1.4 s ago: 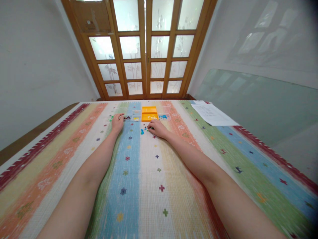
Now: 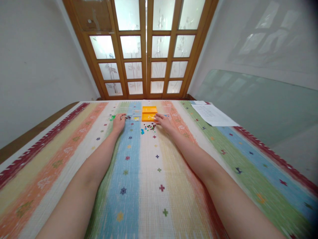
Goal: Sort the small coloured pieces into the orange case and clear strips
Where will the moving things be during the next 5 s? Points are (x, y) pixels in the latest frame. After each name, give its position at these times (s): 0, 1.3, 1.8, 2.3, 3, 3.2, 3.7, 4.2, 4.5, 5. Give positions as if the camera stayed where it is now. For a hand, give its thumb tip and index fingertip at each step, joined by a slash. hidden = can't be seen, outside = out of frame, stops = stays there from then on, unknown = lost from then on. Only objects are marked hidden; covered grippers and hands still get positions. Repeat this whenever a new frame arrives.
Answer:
left hand: (124, 116)/(127, 116) (145, 127)/(148, 128) (138, 120)/(141, 119) (126, 117)/(128, 116) (129, 119)/(131, 118) (129, 118)/(131, 118) (130, 119)/(132, 119) (130, 119)/(132, 119) (130, 119)/(132, 120) (134, 120)/(136, 120)
right hand: (155, 118)/(154, 114) (155, 119)/(154, 119) (155, 119)/(153, 119) (152, 127)/(149, 128) (150, 128)/(149, 128) (153, 125)/(151, 125) (144, 130)/(141, 128) (136, 132)/(135, 128) (138, 130)/(135, 128) (152, 118)/(150, 116)

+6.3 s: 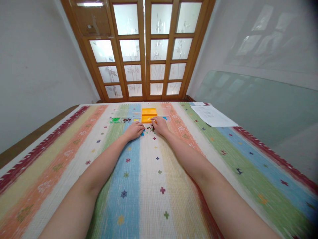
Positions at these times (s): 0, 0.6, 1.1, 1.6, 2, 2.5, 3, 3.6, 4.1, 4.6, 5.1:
small dark brown piece: (144, 129) (141, 129) (137, 124) (128, 119) hidden hidden hidden hidden hidden hidden hidden
small blue piece: hidden hidden hidden hidden hidden hidden (143, 130) (157, 117) (164, 115) hidden hidden
small green piece: hidden hidden hidden hidden hidden hidden hidden (141, 132) (138, 125) (132, 119) (114, 116)
left hand: (144, 131)/(147, 132) (140, 130)/(141, 131) (138, 125)/(138, 125) (127, 119)/(128, 117) (126, 119)/(126, 115) (136, 126)/(139, 126) (142, 135)/(140, 135) (142, 134)/(142, 134) (138, 127)/(139, 126) (133, 121)/(133, 119) (113, 118)/(114, 115)
right hand: (153, 121)/(150, 120) (152, 122)/(150, 121) (151, 122)/(149, 122) (150, 124)/(148, 124) (147, 127)/(147, 128) (145, 131)/(144, 131) (145, 131)/(144, 131) (158, 118)/(156, 118) (166, 116)/(163, 114) (156, 120)/(152, 119) (151, 123)/(148, 122)

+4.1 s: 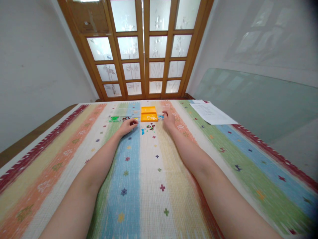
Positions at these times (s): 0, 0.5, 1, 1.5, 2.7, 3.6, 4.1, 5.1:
small green piece: (137, 123) (131, 117) (113, 115) hidden hidden hidden hidden hidden
left hand: (138, 125)/(138, 125) (132, 119)/(133, 118) (112, 116)/(113, 114) unknown
right hand: (165, 114)/(162, 113) (155, 118)/(151, 117) (151, 121)/(147, 121) (150, 122)/(147, 122) (146, 127)/(144, 128) (165, 115)/(162, 114) (156, 118)/(153, 118) (151, 120)/(149, 119)

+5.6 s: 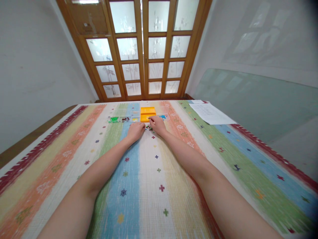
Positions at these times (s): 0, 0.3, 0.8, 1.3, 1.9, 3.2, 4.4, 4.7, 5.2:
small green piece: (145, 126) (133, 119) (112, 117) hidden hidden hidden hidden hidden hidden
small white piece: hidden hidden hidden hidden hidden hidden (150, 124) (151, 121) (154, 118)
left hand: (144, 128)/(145, 129) (134, 120)/(134, 121) (111, 116)/(112, 115) (117, 118)/(118, 115) (128, 120)/(130, 118) (147, 133)/(150, 129) (143, 128)/(145, 127) stops
right hand: (151, 120)/(148, 119) (150, 121)/(148, 120) (151, 121)/(148, 120) (149, 124)/(147, 125) (150, 124)/(148, 124) (159, 117)/(157, 117) (150, 126)/(150, 126) (153, 122)/(151, 122) (155, 119)/(153, 118)

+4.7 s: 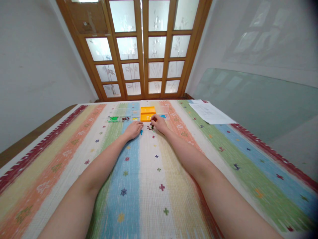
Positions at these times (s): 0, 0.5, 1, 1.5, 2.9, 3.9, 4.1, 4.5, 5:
left hand: (143, 126)/(144, 127) (142, 126)/(143, 128) (140, 127)/(141, 128) (144, 131)/(148, 131) (132, 119)/(136, 117) unknown
right hand: (153, 122)/(151, 121) (155, 118)/(152, 118) (150, 124)/(148, 124) (153, 122)/(150, 123) (151, 127)/(151, 127) (154, 121)/(152, 120) (156, 119)/(153, 117) (157, 118)/(155, 112) (155, 119)/(152, 115)

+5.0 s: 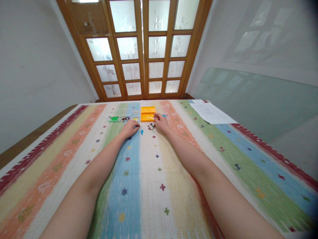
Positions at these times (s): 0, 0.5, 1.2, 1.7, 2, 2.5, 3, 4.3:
small green piece: (139, 126) (135, 121) (113, 116) hidden hidden hidden hidden hidden
small blue piece: hidden hidden hidden (142, 132) (142, 131) (151, 118) (164, 114) hidden
left hand: (138, 128)/(140, 128) (135, 124)/(136, 123) (115, 117)/(113, 113) unknown
right hand: (156, 119)/(153, 115) (155, 119)/(153, 115) (145, 129)/(142, 128) (144, 134)/(140, 134) (143, 133)/(141, 134) (152, 119)/(151, 119) (165, 115)/(163, 114) (160, 117)/(158, 117)

